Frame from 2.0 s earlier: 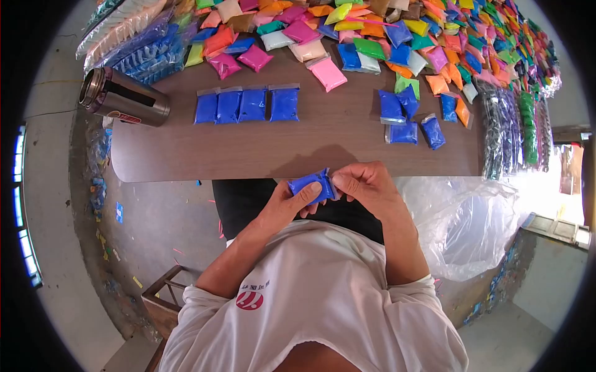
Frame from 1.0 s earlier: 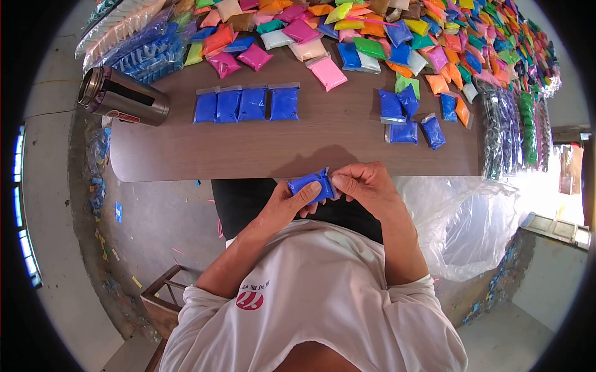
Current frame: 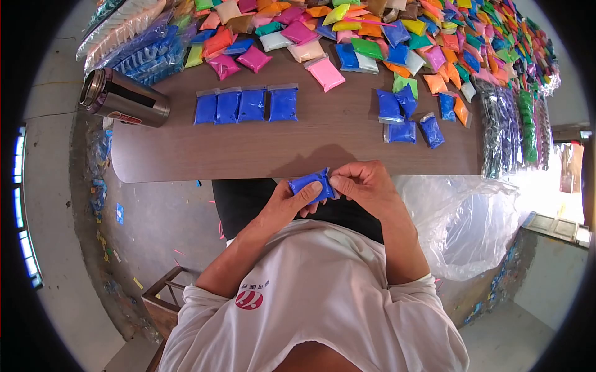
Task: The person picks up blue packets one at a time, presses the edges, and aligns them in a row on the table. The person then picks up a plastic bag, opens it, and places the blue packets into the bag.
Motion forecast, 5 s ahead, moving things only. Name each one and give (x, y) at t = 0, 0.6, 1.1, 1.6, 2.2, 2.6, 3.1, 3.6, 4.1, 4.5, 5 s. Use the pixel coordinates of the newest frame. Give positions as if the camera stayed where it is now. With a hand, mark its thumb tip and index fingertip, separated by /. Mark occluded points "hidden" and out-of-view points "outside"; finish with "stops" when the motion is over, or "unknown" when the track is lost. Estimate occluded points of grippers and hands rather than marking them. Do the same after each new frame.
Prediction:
blue packet: (313, 186) (307, 189) (307, 190) (310, 191) (314, 194) (317, 203) (310, 195) stops
left hand: (319, 182)/(323, 197) (316, 184)/(320, 199) (310, 183)/(321, 201) (314, 185)/(323, 201) (323, 193)/(322, 208) (321, 196)/(330, 215) (312, 189)/(325, 204) stops

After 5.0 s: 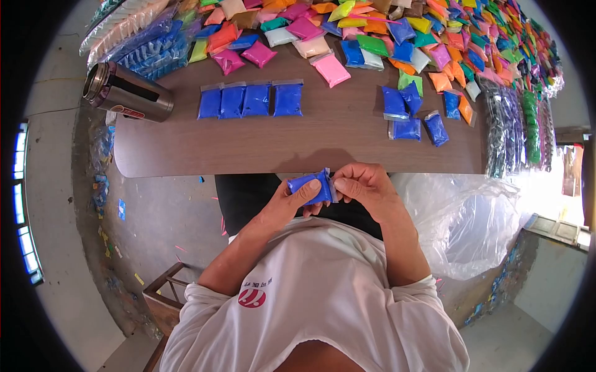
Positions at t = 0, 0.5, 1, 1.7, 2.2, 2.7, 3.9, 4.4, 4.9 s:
left hand: (315, 181)/(325, 199) (315, 181)/(324, 200) (317, 183)/(327, 199) (317, 181)/(326, 199) (317, 181)/(325, 200) (317, 180)/(324, 197) (321, 185)/(333, 199) (327, 190)/(331, 204) (330, 187)/(333, 203)
right hand: (338, 183)/(333, 185) (337, 182)/(334, 188) (336, 180)/(335, 186) (339, 178)/(335, 185) (334, 183)/(330, 185) (330, 184)/(329, 187) (341, 180)/(339, 192) (339, 184)/(337, 175) (341, 182)/(338, 170)

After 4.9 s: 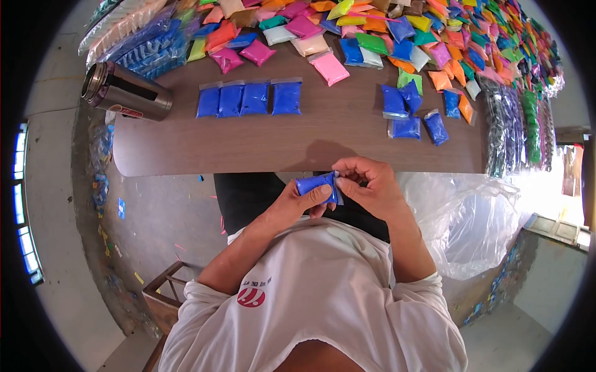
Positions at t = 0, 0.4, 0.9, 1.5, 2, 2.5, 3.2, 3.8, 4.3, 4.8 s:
right hand: (340, 181)/(337, 169) (341, 182)/(338, 175) (350, 171)/(343, 175) (342, 182)/(340, 187) (341, 180)/(338, 187) (337, 187)/(334, 188) (333, 185)/(336, 190) (342, 181)/(340, 191) (340, 181)/(338, 172) (347, 183)/(343, 178)

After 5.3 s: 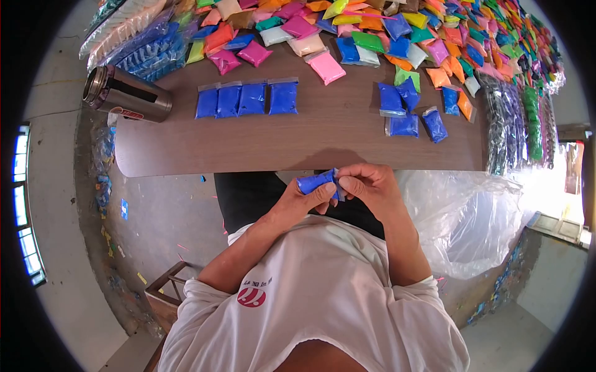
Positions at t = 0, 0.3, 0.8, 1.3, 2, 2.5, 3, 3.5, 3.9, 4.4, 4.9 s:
right hand: (343, 181)/(338, 177) (341, 180)/(336, 179) (335, 185)/(335, 187) (331, 184)/(334, 188) (342, 182)/(340, 194) (338, 181)/(336, 177) (340, 180)/(338, 173) (341, 178)/(340, 173) (343, 179)/(344, 180) (345, 178)/(343, 178) (345, 182)/(349, 176)

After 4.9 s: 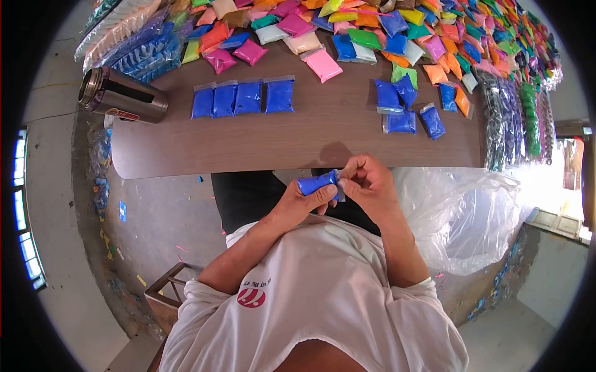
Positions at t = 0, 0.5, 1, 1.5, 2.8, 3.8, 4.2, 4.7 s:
blue packet: (319, 184) (317, 183) (320, 189) (318, 184) (326, 155) (339, 122) (307, 91) (308, 91)
left hand: (332, 186)/(337, 194) (335, 188)/(334, 197) (337, 195)/(334, 203) (330, 187)/(330, 200) (324, 170)/(331, 192) (322, 180)/(319, 192) (289, 173)/(293, 179) (295, 170)/(294, 178)
right hand: (343, 180)/(347, 174) (341, 179)/(337, 180) (343, 179)/(342, 183) (392, 193)/(386, 207) (337, 148)/(332, 140) (348, 118)/(353, 108) (319, 96)/(327, 78) (308, 100)/(313, 89)

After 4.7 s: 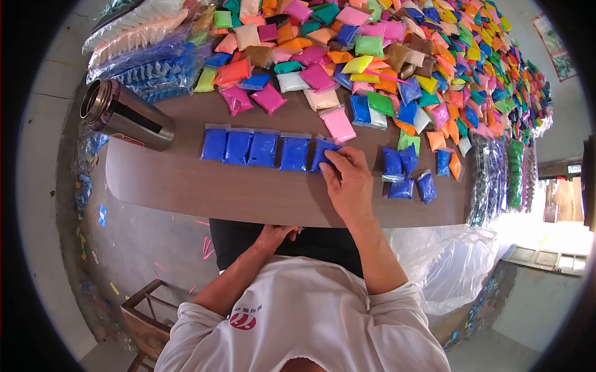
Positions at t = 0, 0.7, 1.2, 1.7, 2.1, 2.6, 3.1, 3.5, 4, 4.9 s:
blue packet: (325, 155) (324, 160) (317, 217) (314, 232) (318, 233) (317, 234) (316, 234) (318, 234) stops
left hand: (297, 222)/(295, 229) (298, 225)/(297, 229) (301, 228)/(309, 248) (311, 229)/(320, 243) (314, 229)/(323, 244) (316, 231)/(322, 247) (317, 232)/(323, 244) (319, 232)/(324, 243) (318, 233)/(324, 244) (323, 234)/(327, 241)
right hand: (324, 165)/(330, 154) (323, 165)/(339, 140) (317, 221)/(331, 214) (336, 226)/(329, 229) (340, 222)/(331, 226) (336, 223)/(330, 228) (337, 229)/(335, 226) (338, 227)/(337, 227) (338, 228)/(335, 224) (338, 233)/(346, 233)

